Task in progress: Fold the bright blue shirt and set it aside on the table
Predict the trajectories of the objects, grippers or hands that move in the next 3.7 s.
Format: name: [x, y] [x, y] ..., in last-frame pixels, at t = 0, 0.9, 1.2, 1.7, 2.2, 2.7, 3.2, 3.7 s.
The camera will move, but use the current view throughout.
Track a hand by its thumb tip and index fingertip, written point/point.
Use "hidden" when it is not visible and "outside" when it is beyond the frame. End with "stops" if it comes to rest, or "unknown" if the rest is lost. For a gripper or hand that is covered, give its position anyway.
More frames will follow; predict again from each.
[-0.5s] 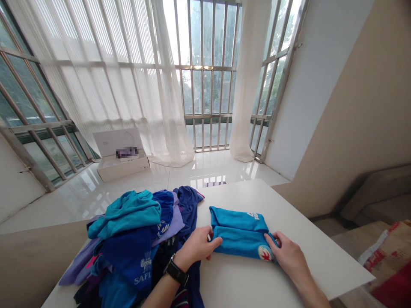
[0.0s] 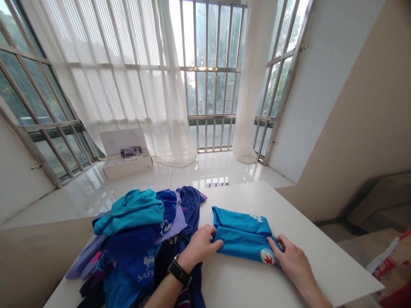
left hand: [220, 242]/[215, 243] [220, 233]/[218, 236] [222, 231]/[215, 240] [218, 235]/[217, 231] [251, 238]/[246, 222] [248, 240]/[247, 224] [242, 242]/[247, 232] [241, 242]/[248, 234]
right hand: [268, 237]/[274, 247] [270, 236]/[274, 247] [269, 236]/[273, 246] [269, 236]/[272, 245] [268, 236]/[271, 245] [252, 237]/[251, 222] [253, 252]/[252, 234] [251, 242]/[253, 226]

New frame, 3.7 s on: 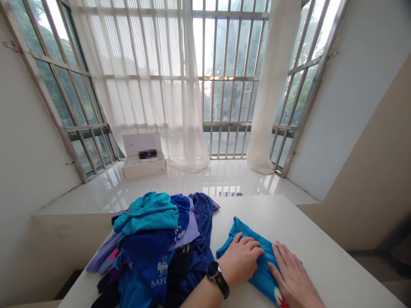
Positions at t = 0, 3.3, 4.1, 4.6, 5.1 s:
bright blue shirt: [259, 259] [244, 238] [267, 263] [269, 270] [267, 269]
left hand: [258, 261]/[266, 253] [232, 221]/[251, 221] [249, 235]/[268, 245] [256, 262]/[242, 236] [257, 272]/[242, 240]
right hand: [269, 263]/[271, 245] [267, 249]/[253, 245] [288, 266]/[279, 265] [293, 280]/[291, 272] [277, 283]/[282, 260]

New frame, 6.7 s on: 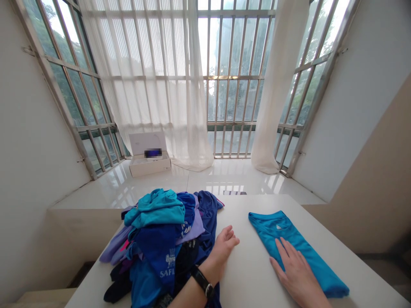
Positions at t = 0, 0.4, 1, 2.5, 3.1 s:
bright blue shirt: [292, 251] [293, 251] [293, 251] [297, 216] [298, 217]
left hand: [240, 242]/[232, 228] [241, 244]/[233, 227] [242, 246]/[233, 227] [243, 247]/[236, 227] [174, 222]/[179, 214]
right hand: [274, 257]/[276, 241] [277, 260]/[275, 244] [285, 272]/[275, 250] [289, 224]/[302, 216] [289, 240]/[296, 224]

